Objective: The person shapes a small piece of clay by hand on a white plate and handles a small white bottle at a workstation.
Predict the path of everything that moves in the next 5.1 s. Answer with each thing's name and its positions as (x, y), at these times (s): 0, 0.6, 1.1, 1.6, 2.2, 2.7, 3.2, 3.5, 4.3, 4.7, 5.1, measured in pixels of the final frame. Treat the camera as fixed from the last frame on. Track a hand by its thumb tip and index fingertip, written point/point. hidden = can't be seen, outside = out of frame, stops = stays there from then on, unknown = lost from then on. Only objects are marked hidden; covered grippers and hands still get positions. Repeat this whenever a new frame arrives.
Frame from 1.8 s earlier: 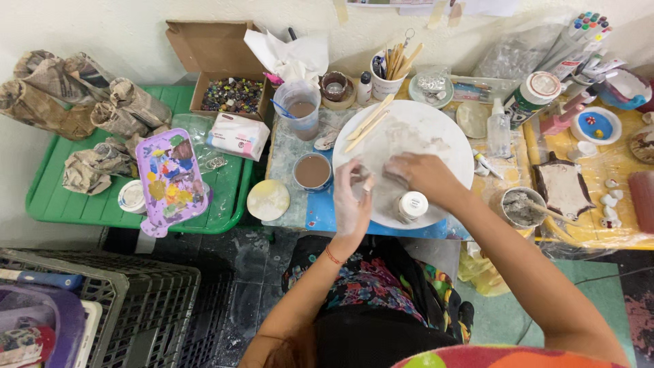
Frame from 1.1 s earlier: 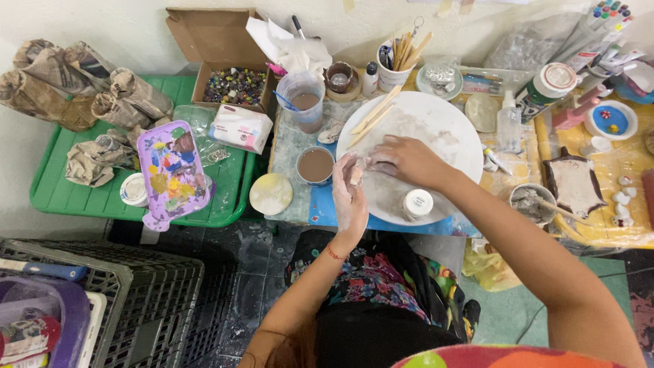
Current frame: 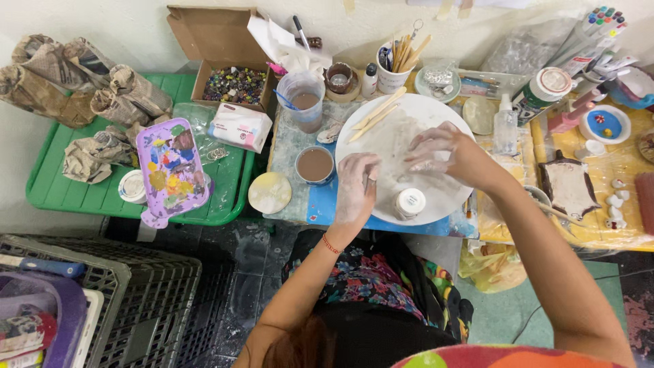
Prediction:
small piece of gray clay: hidden hidden (408, 222) (412, 231) (416, 240) (411, 239) (418, 239) (416, 232) (399, 227) (405, 226) (399, 225)
left hand: (375, 172)/(375, 159) (348, 167)/(353, 147) (358, 165)/(414, 137) (396, 172)/(431, 148) (409, 179)/(451, 170) (395, 183)/(460, 202) (400, 185)/(449, 187) (406, 183)/(442, 166) (374, 171)/(431, 158) (378, 172)/(422, 158) (365, 176)/(413, 161)
right hand: (420, 174)/(410, 162) (418, 178)/(416, 167) (403, 223)/(409, 212) (409, 240)/(428, 211) (410, 253)/(434, 214) (416, 246)/(421, 226) (423, 248)/(424, 219) (432, 241)/(427, 205) (405, 230)/(415, 204) (411, 230)/(412, 202) (395, 236)/(410, 205)

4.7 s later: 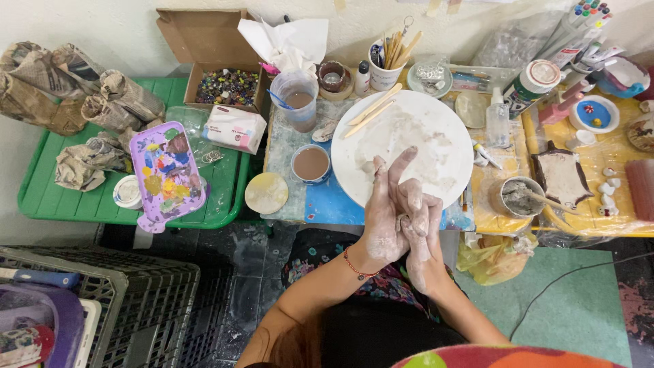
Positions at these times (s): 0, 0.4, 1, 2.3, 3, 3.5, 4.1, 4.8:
small piece of gray clay: (403, 222) (396, 221) (397, 221) (406, 238) (410, 233) (413, 229) (397, 225) (402, 229)
left hand: (374, 168)/(417, 152) (361, 173)/(408, 156) (361, 175)/(417, 176) (362, 163)/(415, 147) (407, 187)/(440, 179) (381, 191)/(446, 172) (385, 184)/(432, 182) (393, 194)/(442, 232)
right hand: (408, 225)/(408, 197) (393, 232)/(407, 200) (405, 228)/(409, 205) (411, 235)/(446, 192) (420, 232)/(460, 197) (411, 228)/(414, 207) (409, 236)/(412, 205) (410, 236)/(416, 212)

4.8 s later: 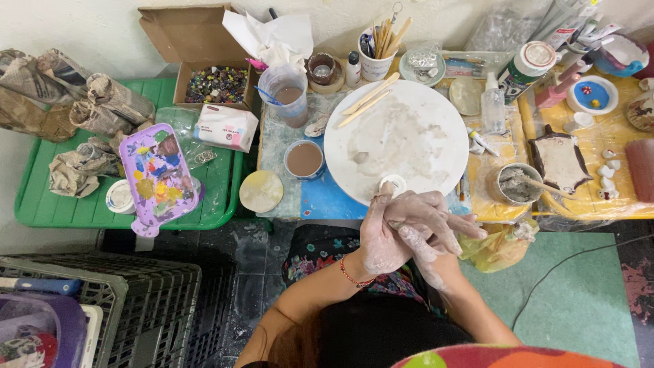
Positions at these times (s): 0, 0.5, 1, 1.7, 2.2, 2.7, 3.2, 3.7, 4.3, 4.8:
small piece of gray clay: (394, 224) hidden hidden (387, 219) (392, 214) (396, 219) (395, 226) (400, 219) (401, 219) (425, 227)
left hand: (383, 189)/(433, 225) (402, 193)/(454, 209) (370, 165)/(415, 152) (365, 172)/(403, 164) (362, 172)/(412, 167) (346, 174)/(410, 145) (356, 170)/(399, 144) (331, 175)/(401, 138) (363, 170)/(408, 138) (392, 181)/(437, 157)
right hand: (403, 231)/(409, 206) (408, 230)/(409, 212) (381, 237)/(387, 199) (392, 222)/(397, 197) (398, 216)/(394, 198) (400, 219)/(397, 201) (400, 232)/(399, 215) (401, 220)/(403, 199) (406, 218)/(412, 198) (426, 238)/(429, 206)

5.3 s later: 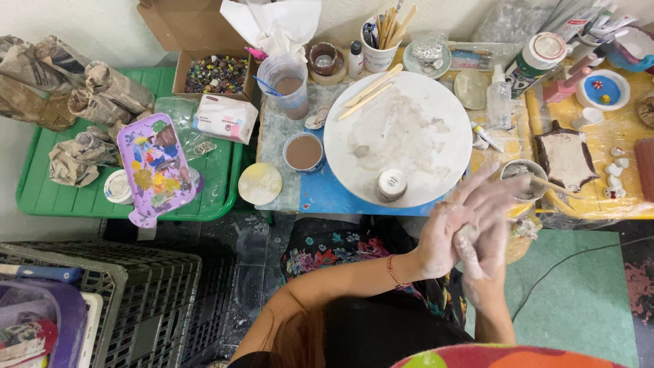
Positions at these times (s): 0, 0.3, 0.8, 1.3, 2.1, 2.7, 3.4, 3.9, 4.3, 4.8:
small white bottle wrapped in clay: (390, 185) (390, 185) (390, 185) (392, 185) (387, 176) (388, 178) (392, 184) (389, 183) (381, 180) (389, 205)
small piece of gray clay: (467, 234) (472, 239) (440, 217) (420, 214) (399, 195) (397, 199) (400, 199) hidden hidden hidden
left hand: (446, 192)/(490, 163) (438, 214)/(473, 151) (401, 218)/(376, 178) (400, 206)/(380, 163) (396, 204)/(379, 164) (397, 202)/(387, 159) (398, 205)/(393, 165) (395, 202)/(394, 167) (397, 196)/(387, 168) (406, 235)/(413, 189)
right hand: (458, 238)/(493, 204) (460, 239)/(476, 223) (443, 211)/(440, 204) (422, 214)/(420, 202) (399, 197)/(402, 187) (399, 203)/(404, 193) (405, 201)/(412, 191) (404, 194)/(411, 185) (409, 189)/(408, 189) (380, 239)/(393, 204)

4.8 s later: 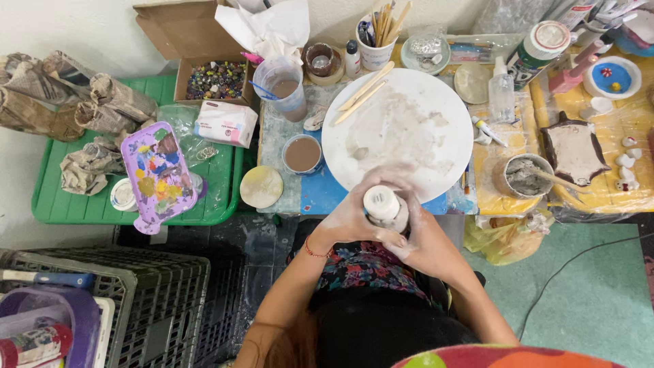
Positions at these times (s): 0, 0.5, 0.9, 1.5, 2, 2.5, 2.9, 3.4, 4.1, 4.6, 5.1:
small white bottle wrapped in clay: (383, 206) (403, 211) (411, 207) (395, 194) (375, 193) (375, 198) (386, 213) (394, 212) (392, 203) (370, 181) (383, 195)
left hand: (400, 237)/(406, 190) (427, 247)/(407, 149) (426, 251)/(442, 186) (393, 195)/(404, 176) (391, 210)/(390, 184) (406, 220)/(394, 190) (407, 245)/(404, 207) (417, 245)/(413, 206) (371, 205)/(387, 172) (376, 201)/(362, 169) (397, 219)/(377, 164)
right hand: (377, 240)/(390, 205) (386, 223)/(410, 190) (398, 246)/(405, 192) (426, 202)/(425, 185) (434, 195)/(431, 184) (430, 203)/(426, 184) (402, 223)/(387, 179) (410, 226)/(397, 177) (406, 211)/(422, 185) (470, 181)/(476, 177) (401, 148)/(402, 137)

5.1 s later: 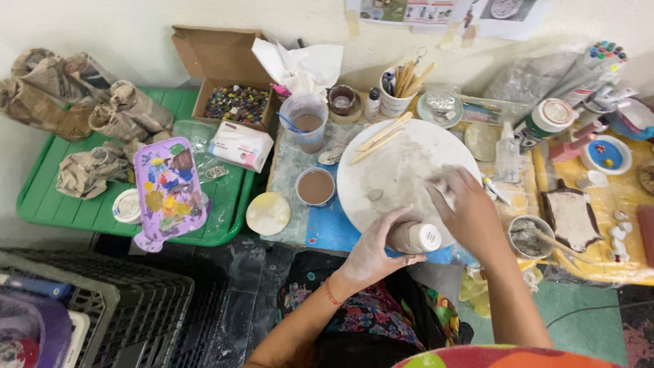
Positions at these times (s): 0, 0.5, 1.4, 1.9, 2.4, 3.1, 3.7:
small white bottle wrapped in clay: (415, 238) (409, 236) (405, 231) (404, 231) (404, 231) (403, 224) (404, 217)
flat wooden sculpting tool: (384, 132) (386, 134) (408, 160) stops
clay cutting string with red handle: hidden hidden hidden hidden hidden (372, 107) (369, 154)
left hand: (423, 263)/(408, 206) (413, 258)/(417, 209) (412, 252)/(406, 213) (410, 253)/(404, 214) (410, 252)/(404, 213) (406, 254)/(397, 199) (400, 146)/(406, 134)
right hand: (432, 193)/(434, 183) (386, 136)/(387, 128) (392, 140)/(391, 126) (331, 134)/(331, 121) (322, 118)/(330, 109) (390, 68)/(392, 64) (445, 136)/(443, 110)

